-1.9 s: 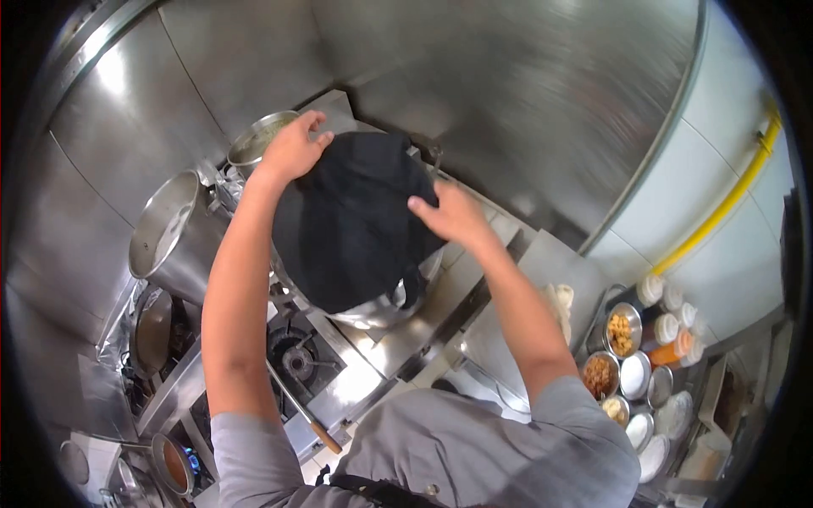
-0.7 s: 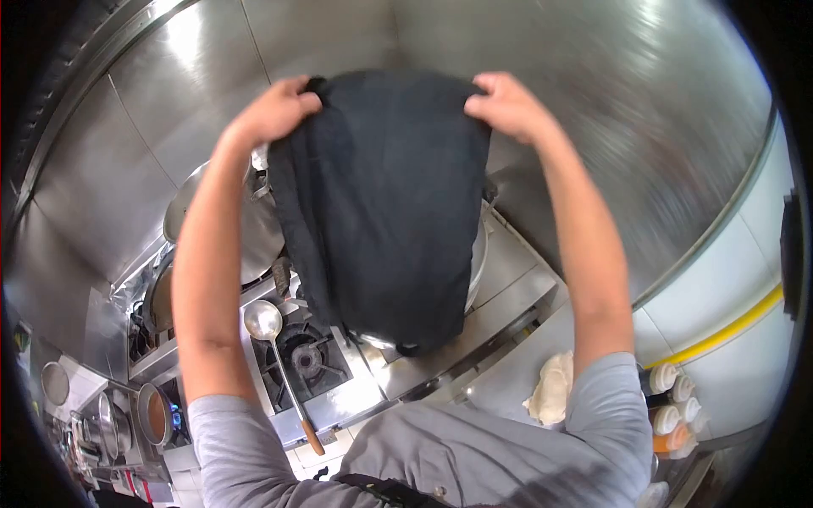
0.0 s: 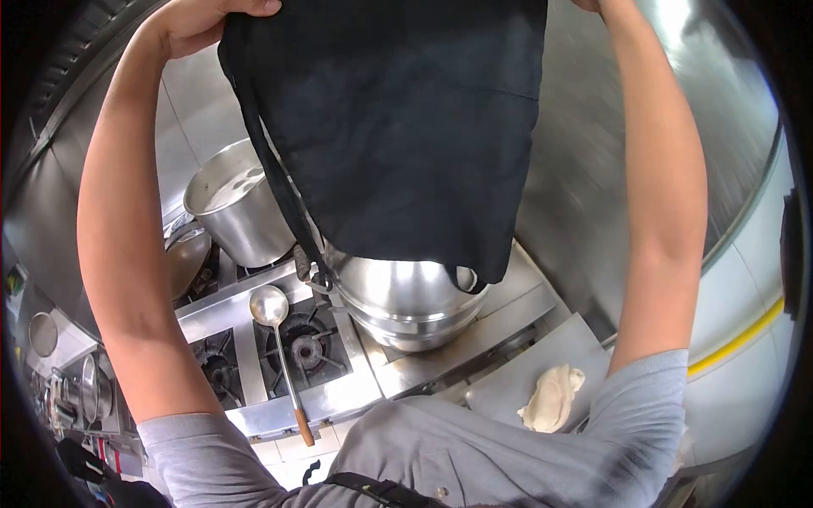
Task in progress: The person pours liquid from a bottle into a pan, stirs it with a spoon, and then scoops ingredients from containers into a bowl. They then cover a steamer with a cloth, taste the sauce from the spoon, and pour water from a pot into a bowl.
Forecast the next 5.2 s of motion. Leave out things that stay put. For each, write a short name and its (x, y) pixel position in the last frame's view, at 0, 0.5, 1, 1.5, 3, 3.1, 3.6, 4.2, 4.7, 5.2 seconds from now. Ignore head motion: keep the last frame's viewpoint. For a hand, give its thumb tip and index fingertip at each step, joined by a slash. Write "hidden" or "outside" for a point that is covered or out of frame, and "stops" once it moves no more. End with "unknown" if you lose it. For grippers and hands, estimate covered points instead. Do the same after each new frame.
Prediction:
black cloth apron: (394, 127) (384, 124) (369, 71) (423, 249) (428, 233) (434, 232) (443, 246) (435, 248) (432, 249) (425, 244)
left hand: (280, 6)/outside (241, 20)/(252, 14) outside (323, 329)/(338, 303) (224, 158)/(221, 151) (263, 112)/(260, 98) (374, 216)/(403, 200) (350, 219)/(360, 179) (384, 224)/(378, 216) (362, 176)/(355, 165)
right hand: outside outside outside (516, 308)/(514, 292) (503, 311)/(506, 304) (500, 315)/(503, 308) (512, 301)/(509, 286) (470, 194)/(468, 184) (482, 195)/(476, 187) (471, 150)/(470, 135)

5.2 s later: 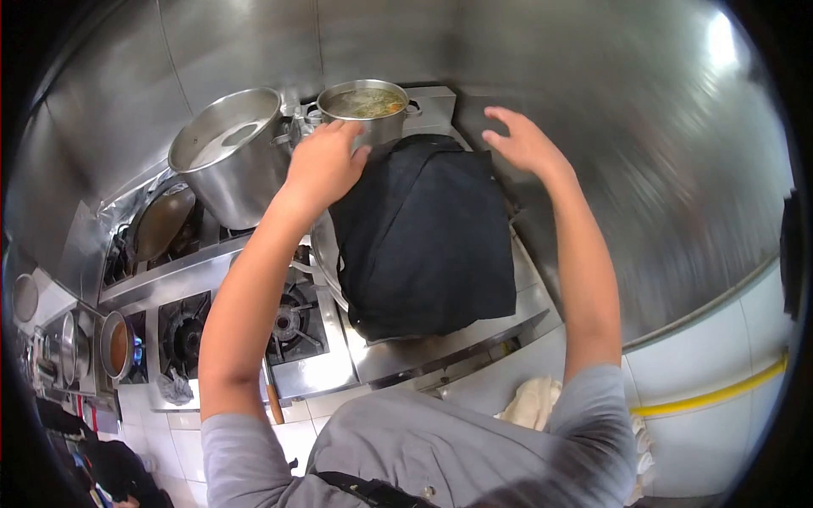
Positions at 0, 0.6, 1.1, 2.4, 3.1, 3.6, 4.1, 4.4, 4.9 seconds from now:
black cloth apron: (426, 239) (420, 244) (405, 251) (431, 228) (431, 228) (431, 228) (431, 228) (431, 228) hidden
steel ladle with wooden handle: (269, 378) (269, 378) (269, 378) (269, 378) (241, 335) (162, 378) outside outside outside
left hand: (362, 149)/(355, 135) (331, 175)/(344, 157) (325, 397)/(327, 389) outside (208, 494)/(211, 496) (132, 501)/(133, 499) (186, 461)/(186, 457) (224, 465)/(226, 461) (312, 468)/(314, 458)
right hand: (493, 137)/(494, 119) (468, 181)/(474, 163) (381, 217)/(373, 178) (240, 487)/(240, 480) (287, 354)/(301, 350) (204, 377)/(207, 381) outside outside outside

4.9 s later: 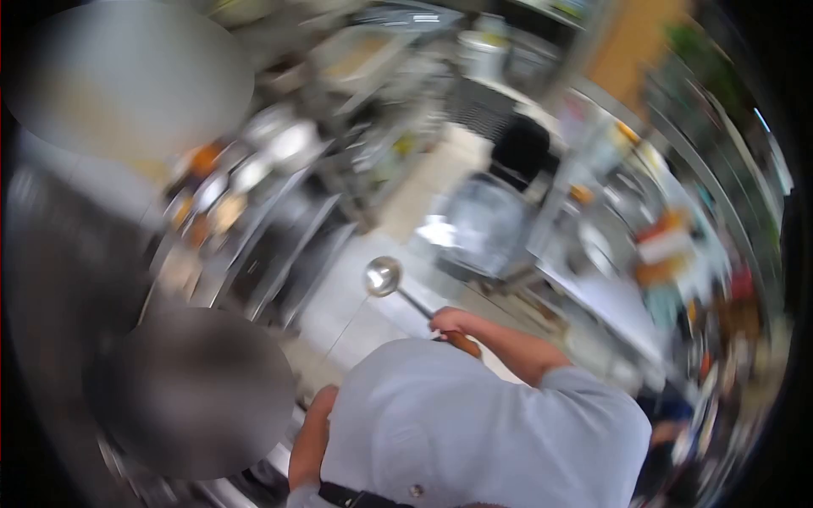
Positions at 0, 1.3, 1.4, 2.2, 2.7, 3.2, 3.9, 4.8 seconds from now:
steel ladle with wooden handle: (419, 307) (521, 458) (525, 457) (531, 427) (541, 420) (540, 423) (539, 433) (593, 498)
steel bowl of white starch: (594, 250) (594, 250) (594, 250) (594, 250) (594, 250) (594, 250) (589, 257) (649, 426)
metal spoon: hidden (607, 260) (607, 260) (605, 234) (612, 223) (608, 224) (577, 229) (656, 401)
left hand: (340, 394)/(337, 396) (600, 252)/(617, 233) (605, 257)/(629, 235) (635, 229)/(627, 223) (638, 217)/(623, 214) (620, 214)/(619, 209) (586, 221)/(584, 220) (661, 407)/(658, 405)
right hand: (432, 333)/(435, 333) (507, 464)/(503, 465) (511, 464)/(508, 465) (520, 439)/(512, 442) (532, 430)/(526, 432) (525, 435)/(521, 438) (528, 442)/(522, 444) (587, 503)/(583, 504)

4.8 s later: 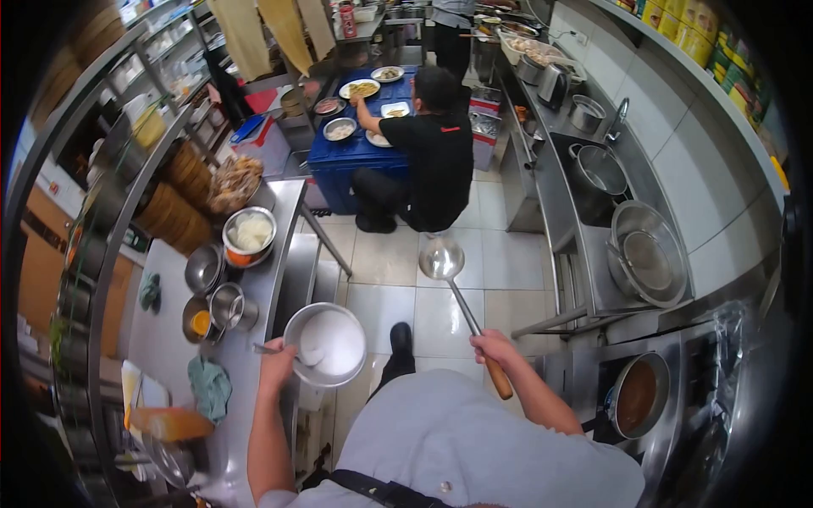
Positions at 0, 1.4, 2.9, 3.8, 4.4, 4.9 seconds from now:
steel ladle with wooden handle: (466, 315) (607, 176) (613, 126) (618, 122) (591, 158) (568, 191)
steel bowl of white starch: (325, 344) (543, 148) (580, 142) (583, 152) (580, 157) (546, 159)
metal spoon: (293, 354) (520, 138) (571, 116) (574, 121) (556, 122) (540, 124)
left hand: (293, 348)/(295, 349) (525, 129)/(522, 134) (570, 116)/(565, 120) (574, 125)/(569, 131) (567, 130)/(566, 134) (542, 129)/(537, 131)
right hand: (472, 341)/(475, 345) (600, 189)/(603, 195) (612, 133)/(609, 138) (607, 135)/(609, 139) (575, 177)/(583, 180) (528, 205)/(534, 205)

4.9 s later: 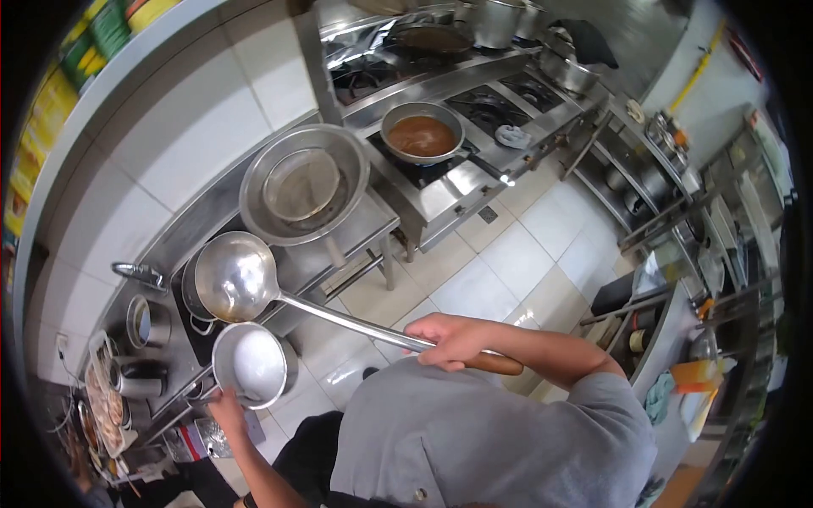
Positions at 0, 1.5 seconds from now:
steel ladle with wooden handle: (356, 325) (621, 169)
steel bowl of white starch: (253, 364) (563, 178)
metal spoon: (218, 392) (531, 171)
left hand: (227, 387)/(232, 393) (545, 175)/(542, 182)
right hand: (426, 361)/(411, 355) (639, 197)/(627, 188)

